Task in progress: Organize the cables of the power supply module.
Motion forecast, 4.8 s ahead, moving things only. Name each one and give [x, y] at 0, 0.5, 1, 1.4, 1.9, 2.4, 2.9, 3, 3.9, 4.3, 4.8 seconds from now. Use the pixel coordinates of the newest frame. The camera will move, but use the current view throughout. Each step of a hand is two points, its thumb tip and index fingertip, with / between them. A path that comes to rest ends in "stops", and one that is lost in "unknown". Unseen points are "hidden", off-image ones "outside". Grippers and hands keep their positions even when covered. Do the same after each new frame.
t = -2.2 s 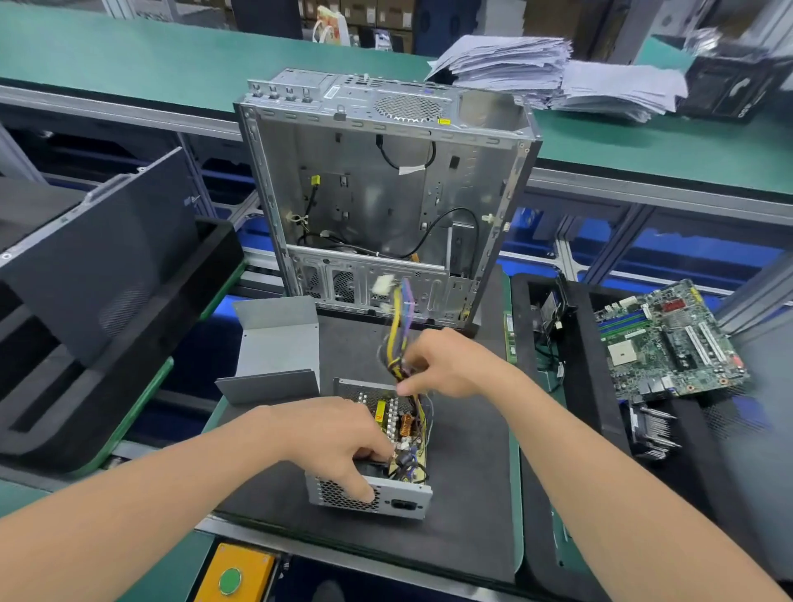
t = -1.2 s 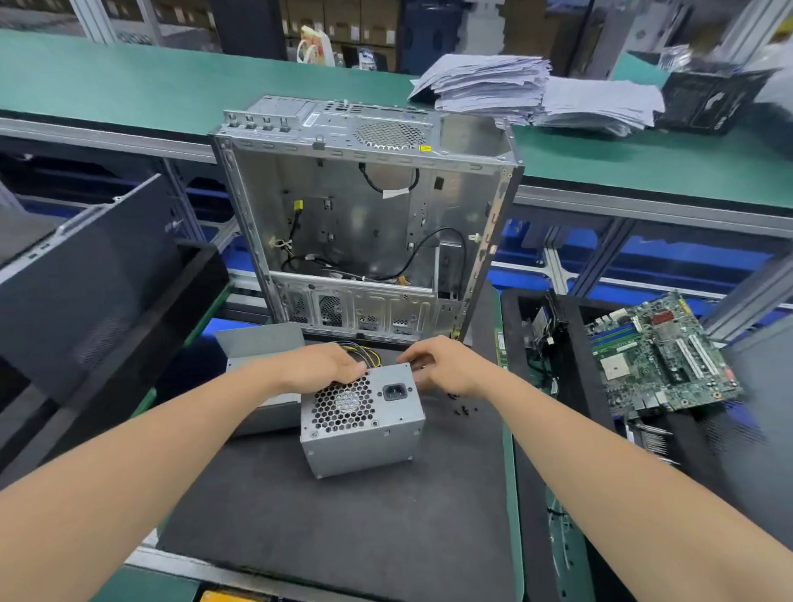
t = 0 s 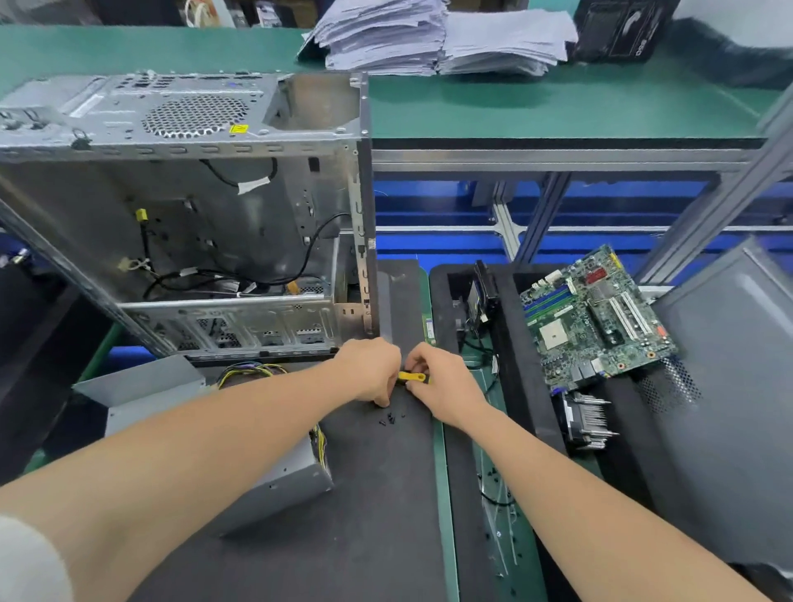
gray power supply with cables: [275, 478] [275, 478] [275, 478] [275, 478] [275, 478] [275, 478] [259, 464] [261, 463] [260, 464] [266, 461] [266, 460]
yellow and gray screwdriver: [413, 376] [399, 353] [293, 311] [209, 348] [215, 354] [229, 348] [229, 361] [233, 362] [227, 365] [226, 368] [220, 367]
small black screw: hidden hidden hidden [191, 372] [205, 391] [227, 401] [193, 429] [200, 428] [195, 422] stops
left hand: [380, 401]/[380, 395] [364, 360]/[367, 364] [211, 357]/[229, 345] [183, 385]/[194, 370] [199, 401]/[203, 390] [226, 406]/[222, 387] [242, 388]/[228, 415] [246, 391]/[255, 412] [247, 401]/[251, 422] [249, 400]/[263, 409] [253, 401]/[259, 415]
right hand: [414, 384]/[410, 370] [399, 357]/[393, 349] [307, 290]/[301, 293] [226, 317]/[219, 328] [210, 328]/[239, 341] [227, 317]/[231, 330] [223, 327]/[231, 333] [227, 330]/[233, 335] [222, 336]/[229, 337] [222, 342]/[226, 342] [215, 342]/[218, 339]

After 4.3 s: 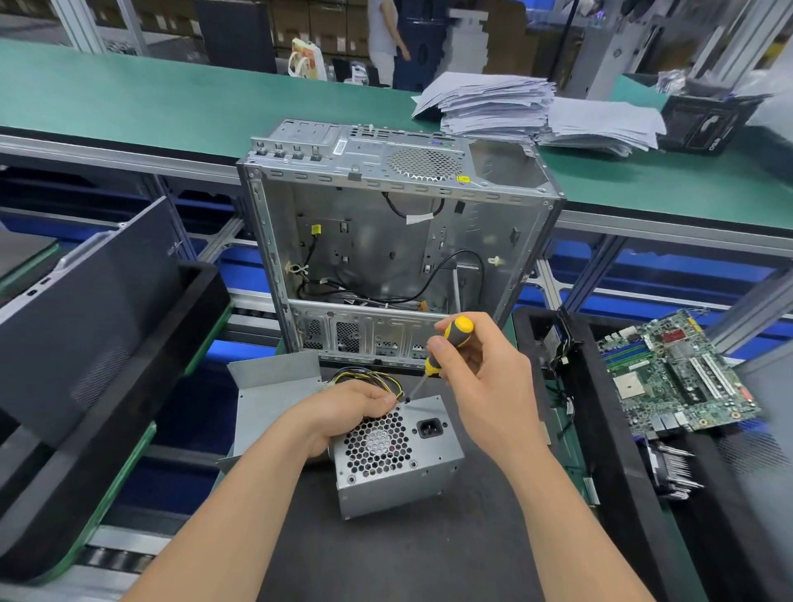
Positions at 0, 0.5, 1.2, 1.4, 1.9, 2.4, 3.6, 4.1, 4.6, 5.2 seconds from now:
yellow and gray screwdriver: [436, 360] [430, 359] [419, 359] [414, 358] [413, 355] [405, 352] [416, 347] [420, 350] [408, 361] [412, 354]
right hand: [435, 339]/[440, 339] [427, 339]/[432, 336] [413, 349]/[411, 335] [408, 350]/[404, 332] [387, 347]/[432, 353] [384, 352]/[397, 346] [388, 341]/[405, 335] [384, 332]/[418, 337] [399, 371]/[383, 361] [401, 358]/[386, 344]

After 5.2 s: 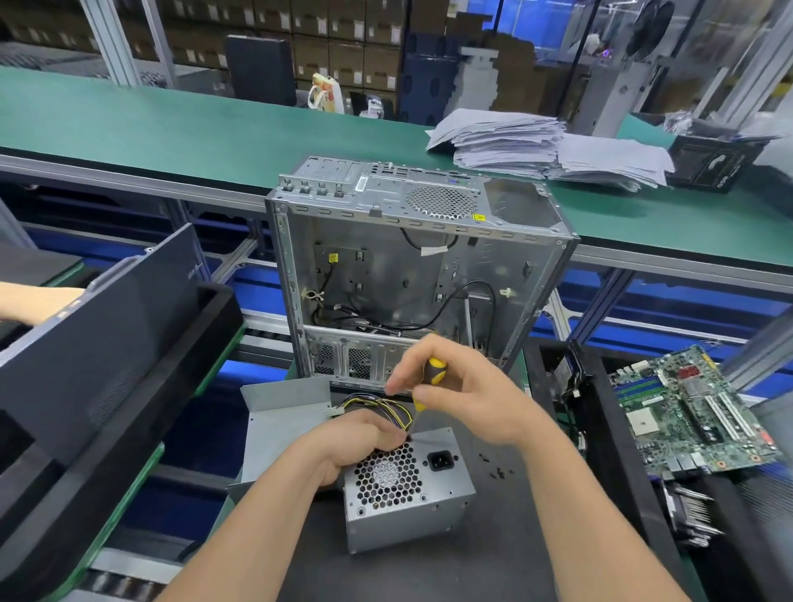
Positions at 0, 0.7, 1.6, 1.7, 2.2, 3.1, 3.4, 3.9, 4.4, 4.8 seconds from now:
yellow and gray screwdriver: [426, 387] [413, 383] [413, 394] [413, 399] [430, 381] [418, 378] [417, 388] [438, 386] [549, 424] [556, 440]
left hand: [402, 439]/[405, 437] [404, 439]/[404, 435] [404, 440]/[404, 437] [402, 440]/[405, 435] [406, 438]/[407, 436] [402, 439]/[408, 439] [396, 440]/[407, 436] [403, 437]/[408, 442] [409, 418]/[402, 434] [515, 445]/[537, 441]
right hand: [415, 391]/[401, 376] [393, 392]/[377, 366] [421, 398]/[382, 377] [418, 404]/[382, 393] [406, 371]/[416, 361] [399, 381]/[408, 365] [403, 397]/[398, 388] [419, 376]/[427, 372] [545, 394]/[540, 397] [536, 439]/[542, 451]

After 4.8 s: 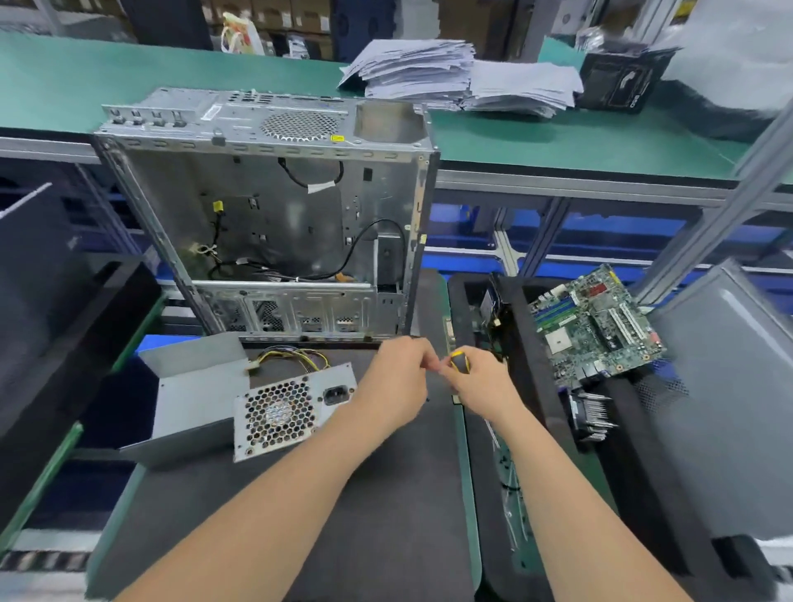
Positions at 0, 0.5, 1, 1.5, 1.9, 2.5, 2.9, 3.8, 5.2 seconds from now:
gray power supply with cables: [295, 416] [295, 416] [295, 416] [295, 416] [295, 416] [298, 426] [292, 425] [301, 425] [311, 425]
yellow and gray screwdriver: [460, 362] [460, 386] [469, 394] [460, 334] [357, 302] [282, 322] [273, 315] [258, 329] [254, 331]
small black screw: hidden hidden hidden hidden [303, 343] [270, 370] [251, 363] [220, 386] [218, 384]
left hand: [413, 370]/[435, 364] [423, 406]/[415, 400] [414, 396]/[410, 400] [423, 336]/[420, 341] [308, 358]/[297, 356] [272, 374]/[262, 376] [257, 372]/[248, 372] [237, 395]/[253, 393] [237, 399]/[264, 399]
right hand: [441, 364]/[448, 375] [448, 388]/[459, 400] [452, 383]/[459, 392] [453, 291]/[452, 321] [371, 258]/[364, 282] [272, 298]/[288, 307] [271, 301]/[277, 303] [255, 315]/[261, 317] [253, 314]/[257, 315]

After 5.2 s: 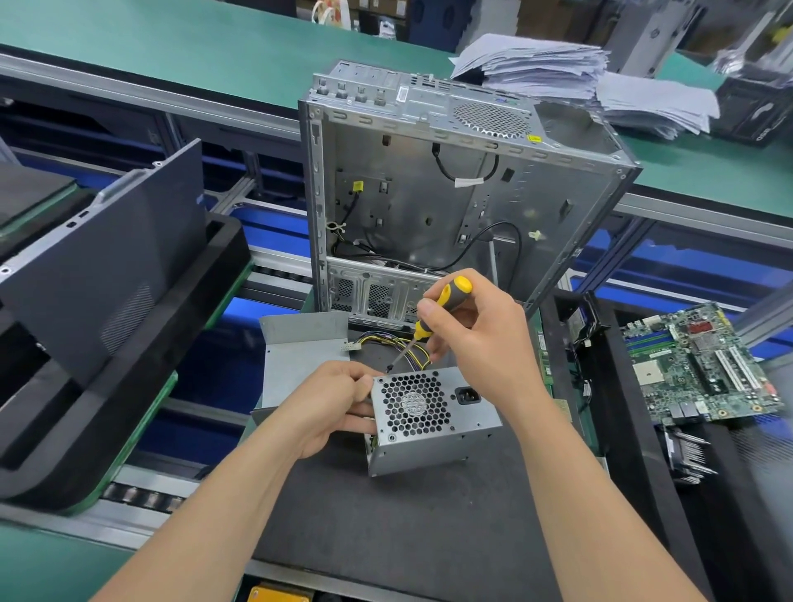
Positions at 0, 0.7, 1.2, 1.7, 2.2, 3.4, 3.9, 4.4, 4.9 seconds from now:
yellow and gray screwdriver: [429, 323] [421, 324] [398, 320] [398, 321] [401, 327] [402, 329] [399, 321] [385, 349] [405, 320]
right hand: [430, 306]/[434, 308] [417, 313]/[420, 314] [381, 320]/[390, 304] [390, 318]/[375, 301] [381, 313]/[382, 310] [370, 303]/[391, 297] [368, 321]/[388, 299] [389, 358]/[352, 346] [394, 310]/[381, 293]

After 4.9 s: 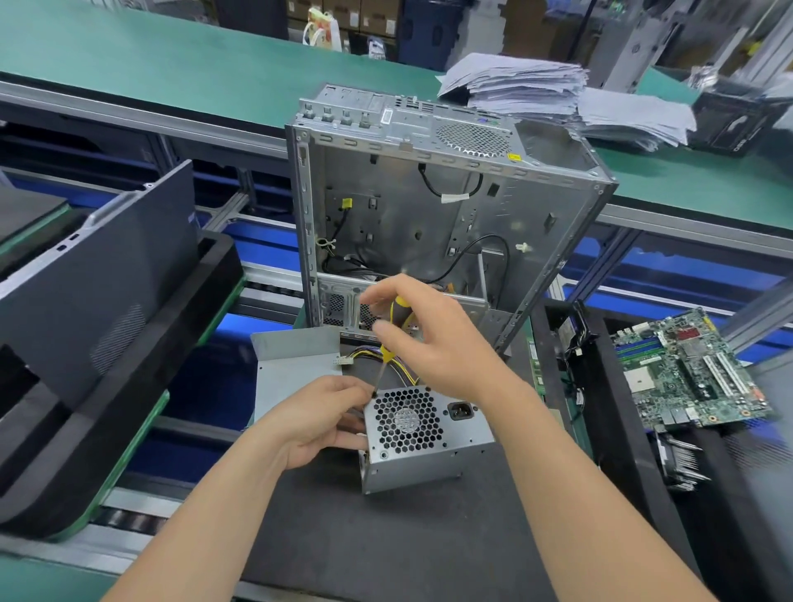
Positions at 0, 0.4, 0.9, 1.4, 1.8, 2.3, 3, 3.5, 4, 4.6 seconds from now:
yellow and gray screwdriver: [393, 335] [391, 334] [379, 342] [387, 335] [382, 344] [452, 325] [575, 383] [589, 429] [597, 431] [619, 384]
left hand: [371, 400]/[383, 405] [369, 401]/[382, 405] [370, 397]/[386, 405] [370, 398]/[384, 405] [372, 399]/[383, 404] [379, 397]/[383, 404] [558, 439]/[586, 441] [487, 423]/[490, 392] [485, 410]/[497, 405] [515, 380]/[529, 373]
right hand: [381, 325]/[368, 309] [359, 338]/[389, 327] [371, 353]/[360, 337] [358, 339]/[379, 325] [376, 348]/[368, 331] [443, 311]/[446, 293] [566, 365]/[567, 356] [579, 405]/[581, 401] [587, 406]/[588, 402] [638, 363]/[635, 368]

